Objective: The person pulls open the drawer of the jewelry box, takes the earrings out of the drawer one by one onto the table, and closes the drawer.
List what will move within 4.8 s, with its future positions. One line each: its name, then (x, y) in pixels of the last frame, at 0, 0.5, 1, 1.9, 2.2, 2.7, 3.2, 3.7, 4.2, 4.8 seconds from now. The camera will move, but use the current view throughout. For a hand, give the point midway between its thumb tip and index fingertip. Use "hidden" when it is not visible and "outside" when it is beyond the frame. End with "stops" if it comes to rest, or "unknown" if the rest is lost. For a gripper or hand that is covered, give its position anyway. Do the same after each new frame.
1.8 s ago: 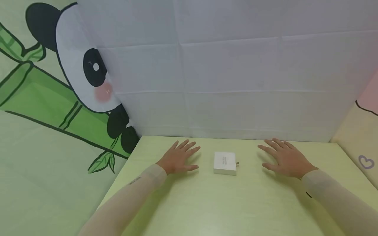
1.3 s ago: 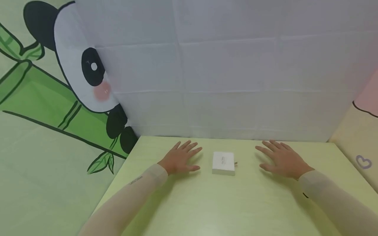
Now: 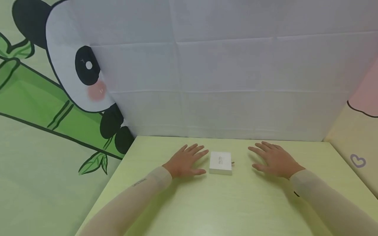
jewelry box drawer with black lining: (232, 163) (232, 163) (232, 163) (232, 163) (232, 163) (232, 163) (232, 159) (232, 160) (233, 159) (234, 154)
right hand: (244, 156) (241, 160) (235, 167) (225, 168) (225, 166) (226, 161) (227, 161) (228, 163) (229, 161) (231, 157)

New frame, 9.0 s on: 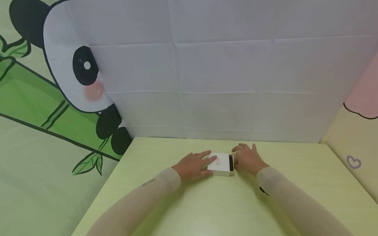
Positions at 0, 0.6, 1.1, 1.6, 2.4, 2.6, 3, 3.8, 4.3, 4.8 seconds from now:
jewelry box drawer with black lining: (232, 165) (230, 171) (230, 171) (228, 173) (231, 169) (231, 169) (231, 167) (232, 167) (231, 168) (230, 172)
right hand: (229, 168) (228, 173) (227, 174) (226, 176) (228, 172) (229, 172) (230, 170) (230, 170) (229, 172) (229, 175)

